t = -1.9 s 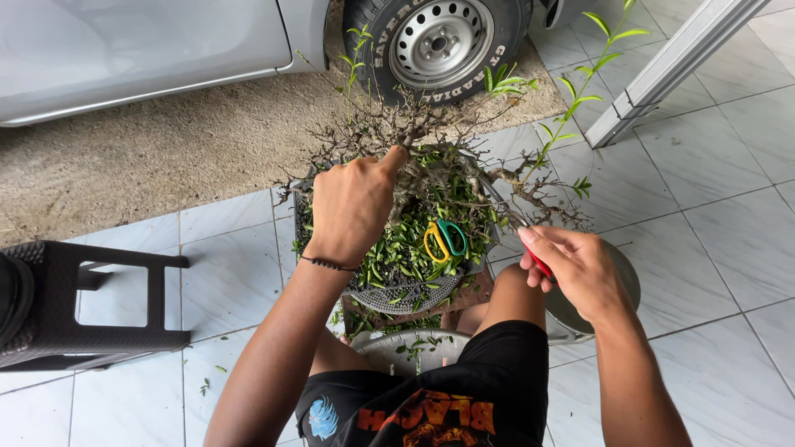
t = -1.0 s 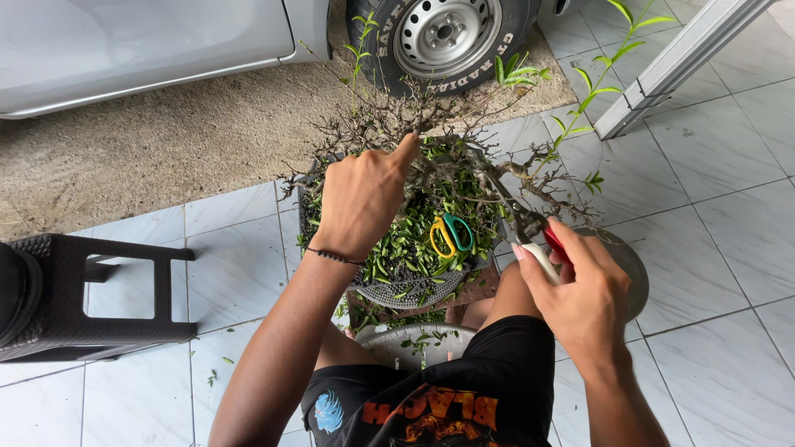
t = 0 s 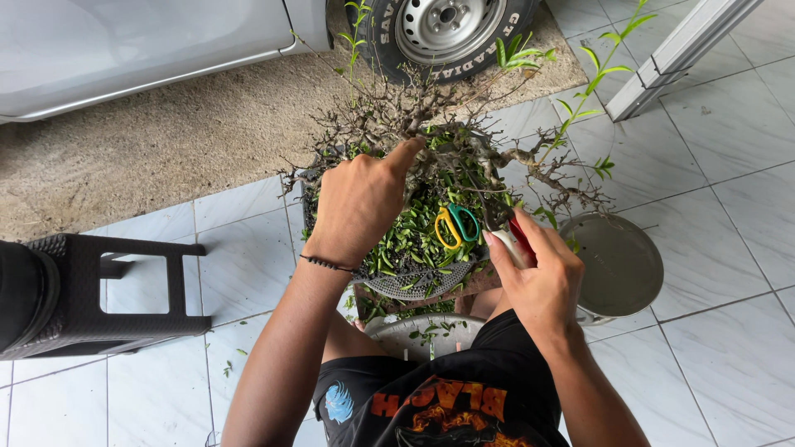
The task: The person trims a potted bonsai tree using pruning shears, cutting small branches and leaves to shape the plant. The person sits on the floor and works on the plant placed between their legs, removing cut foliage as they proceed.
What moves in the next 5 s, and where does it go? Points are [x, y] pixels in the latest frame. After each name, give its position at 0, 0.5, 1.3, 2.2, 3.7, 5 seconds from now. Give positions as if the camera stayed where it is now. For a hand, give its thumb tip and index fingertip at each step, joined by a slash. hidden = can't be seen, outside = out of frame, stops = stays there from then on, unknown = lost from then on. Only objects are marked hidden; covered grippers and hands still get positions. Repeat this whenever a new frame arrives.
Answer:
red and white pruning shears: [507, 228] [505, 230] [522, 236] [551, 252] [534, 171] [556, 126]
left hand: [401, 155]/[413, 142] [390, 186]/[411, 143] [464, 202]/[453, 183] [461, 182]/[457, 164] [310, 229]/[293, 227] [302, 217]/[298, 208]
right hand: [490, 236]/[516, 211] [488, 230]/[514, 207] [524, 258]/[517, 256] [553, 277]/[541, 278] [525, 190]/[547, 153] [548, 145]/[551, 101]

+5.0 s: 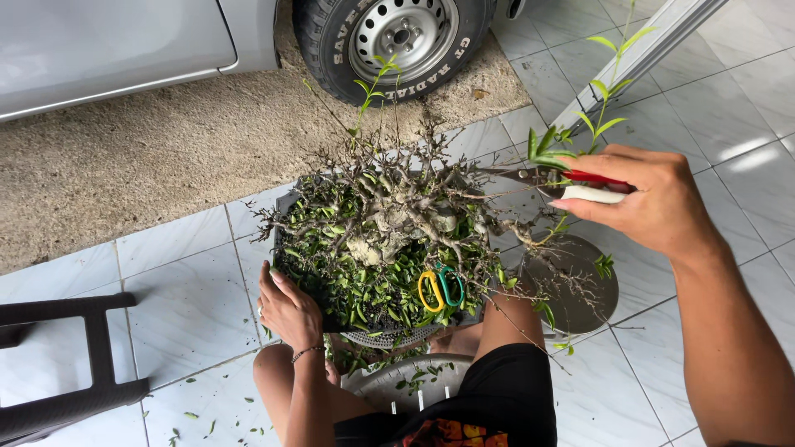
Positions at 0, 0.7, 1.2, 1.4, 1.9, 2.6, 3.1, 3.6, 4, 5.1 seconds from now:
red and white pruning shears: [565, 184] [613, 259] [598, 230] [600, 233] [609, 242] [595, 228] [604, 236] [634, 246] [688, 362] [593, 361]
left hand: [275, 276]/[266, 262] [357, 353]/[350, 322] [516, 210]/[511, 193] [513, 189]/[508, 166] [514, 171]/[505, 171] [507, 170]/[500, 171] [509, 173]/[501, 172] [514, 177]/[509, 163] [404, 338]/[407, 282] [204, 441]/[232, 429]
right hand: [556, 202]/[560, 159] [604, 274]/[644, 244] [583, 247]/[635, 214] [587, 250]/[639, 218] [596, 259]/[648, 230] [590, 246]/[629, 219] [588, 252]/[627, 218] [610, 257]/[646, 222] [667, 373]/[686, 331] [574, 361]/[605, 344]

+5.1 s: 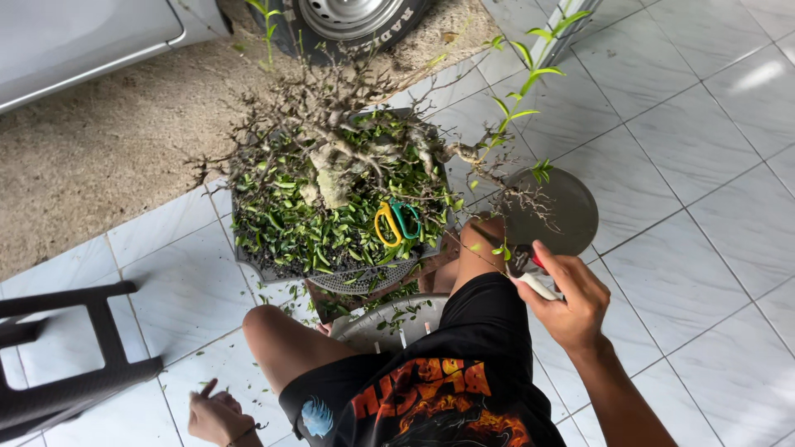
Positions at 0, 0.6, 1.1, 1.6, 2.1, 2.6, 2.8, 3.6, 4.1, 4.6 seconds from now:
red and white pruning shears: [529, 266] [601, 239] [584, 215] [581, 218] [584, 226] [583, 223] [583, 224] [582, 226] [589, 224] [592, 225]
left hand: [192, 392]/[218, 380] [428, 314]/[442, 323] [535, 205]/[529, 180] [515, 175]/[525, 168] [512, 175]/[524, 171] stops
right hand: [514, 269]/[537, 247] [588, 250]/[618, 223] [572, 226]/[600, 192] [572, 230]/[598, 198] [574, 235]/[597, 205] [581, 238]/[602, 203] [582, 238]/[602, 205] [579, 238]/[598, 209] [594, 228]/[608, 203] [594, 230]/[610, 205]

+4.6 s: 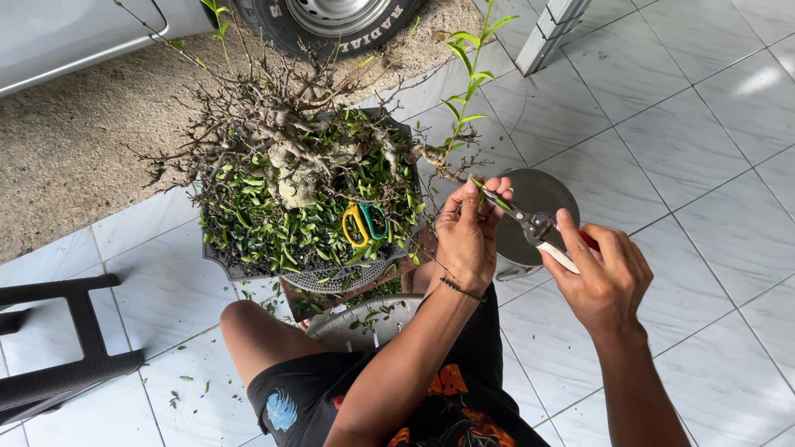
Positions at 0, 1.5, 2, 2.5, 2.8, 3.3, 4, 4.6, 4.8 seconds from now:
red and white pruning shears: [543, 233] [547, 297] [461, 328] stops
left hand: [473, 184]/[483, 182] [413, 253]/[419, 247] [407, 205]/[405, 205] [400, 214]/[401, 206] [404, 206]/[406, 206] [417, 214]/[414, 211] [432, 224]/[422, 197] [402, 215]/[410, 199] [408, 211]/[409, 195]
right hand: [545, 238]/[560, 214] [535, 302]/[552, 282] [451, 334]/[465, 309] stops

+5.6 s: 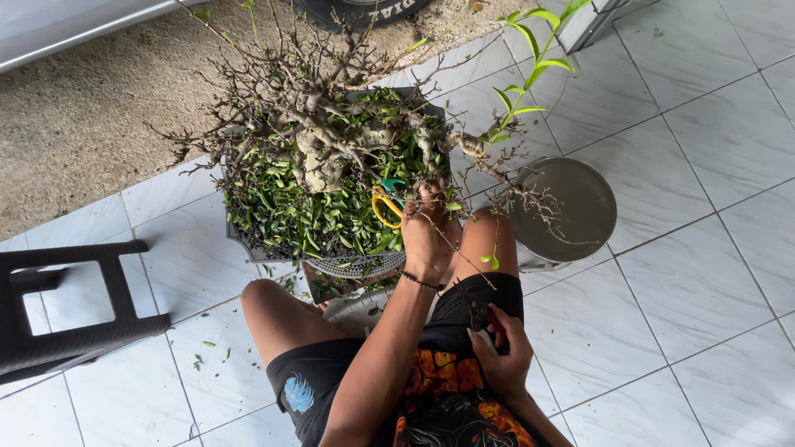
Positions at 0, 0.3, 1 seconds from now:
left hand: [426, 185]/[434, 183] [416, 170]/[424, 167] [419, 189]/[404, 180]

